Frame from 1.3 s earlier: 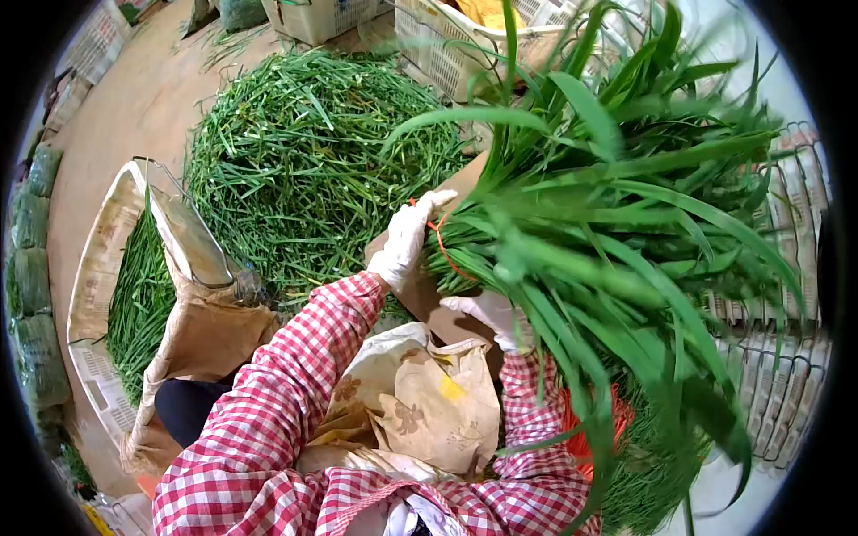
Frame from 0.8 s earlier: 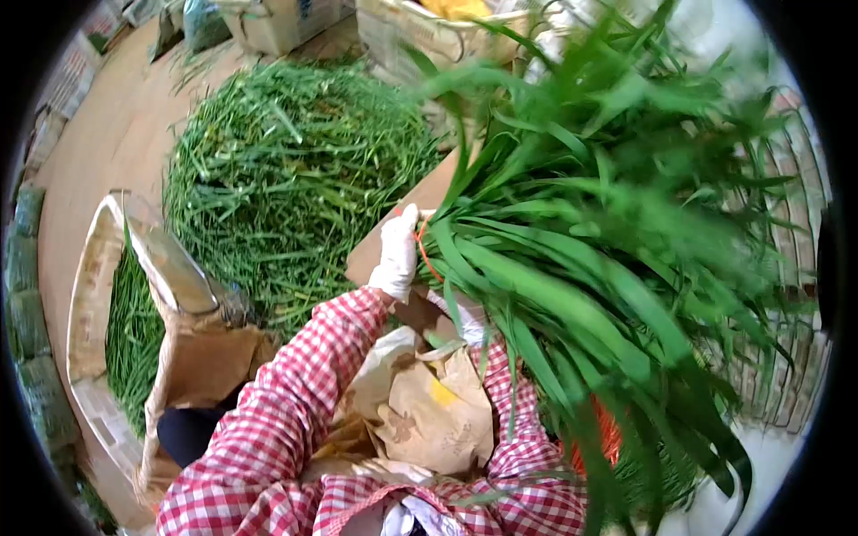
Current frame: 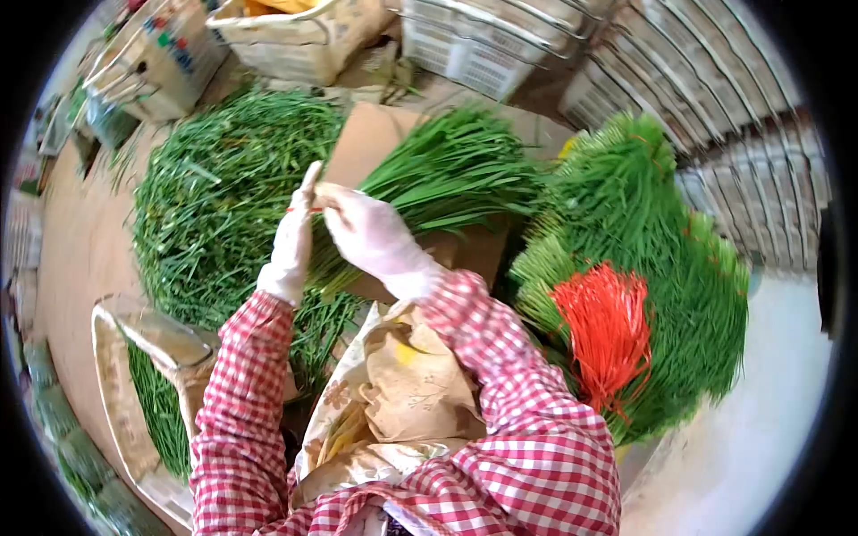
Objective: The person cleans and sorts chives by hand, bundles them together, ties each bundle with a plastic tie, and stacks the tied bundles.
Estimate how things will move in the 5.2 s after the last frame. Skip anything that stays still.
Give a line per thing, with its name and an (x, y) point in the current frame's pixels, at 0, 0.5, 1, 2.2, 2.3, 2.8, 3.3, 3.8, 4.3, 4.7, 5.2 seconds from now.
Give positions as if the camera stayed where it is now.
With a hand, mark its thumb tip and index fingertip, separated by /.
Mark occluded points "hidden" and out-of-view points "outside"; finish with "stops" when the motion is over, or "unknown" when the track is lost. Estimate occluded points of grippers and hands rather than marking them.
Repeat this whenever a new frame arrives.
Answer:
bundle of green chives: (409, 194) (425, 190) (419, 199) (430, 197) (428, 197) (430, 197) (437, 188) (154, 337) outside outside outside
red plastic tie: (318, 209) (372, 236) hidden (370, 245) (370, 245) (368, 242) (369, 242) (184, 484) outside outside outside
left hand: (303, 192)/(317, 168) (358, 250)/(323, 192) (354, 238)/(329, 217) (380, 263)/(345, 220) (379, 263)/(345, 221) (372, 277)/(347, 217) (432, 204)/(387, 160) (140, 396)/(134, 352) outside outside outside
right hand: (327, 218)/(323, 206) (341, 183)/(337, 200) (352, 249)/(358, 262) (353, 289)/(360, 293) (357, 286)/(362, 289) (409, 308)/(406, 295) (434, 305)/(428, 300) (460, 303)/(451, 304) (272, 481)/(255, 448) (246, 530)/(247, 511) (171, 445)/(172, 437)

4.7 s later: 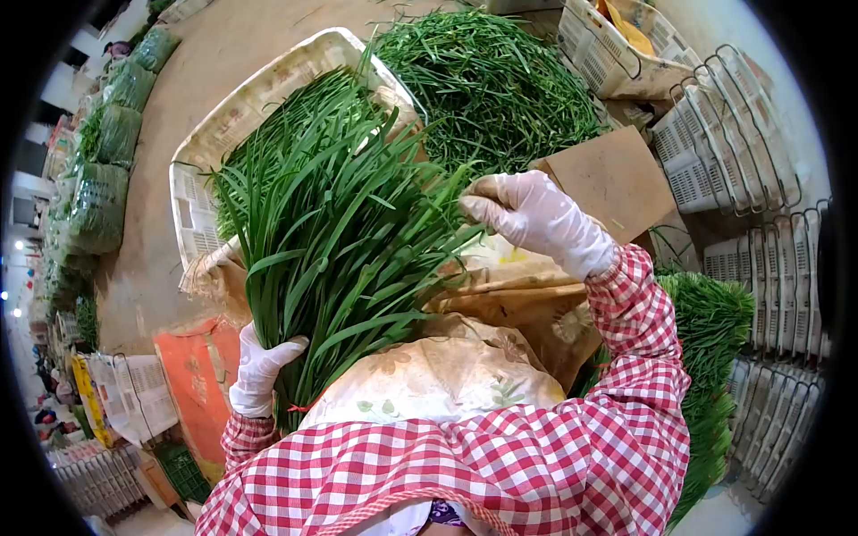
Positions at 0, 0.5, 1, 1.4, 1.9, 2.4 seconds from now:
bundle of green chives: (322, 268) (321, 280) (318, 280) (306, 286) (372, 298) (358, 306)
red plastic tie: (296, 409) (298, 414) (299, 419) (295, 417) (280, 346) (289, 344)
left hand: (303, 344)/(299, 312) (297, 359)/(291, 327) (299, 363)/(294, 331) (292, 358)/(283, 330) (324, 323)/(320, 300) (347, 322)/(340, 290)
right hand: (468, 205)/(469, 202) (495, 105)/(502, 105) (440, 178)/(432, 169) (618, 35)/(621, 22) (551, 111)/(561, 105) (432, 312)/(402, 271)

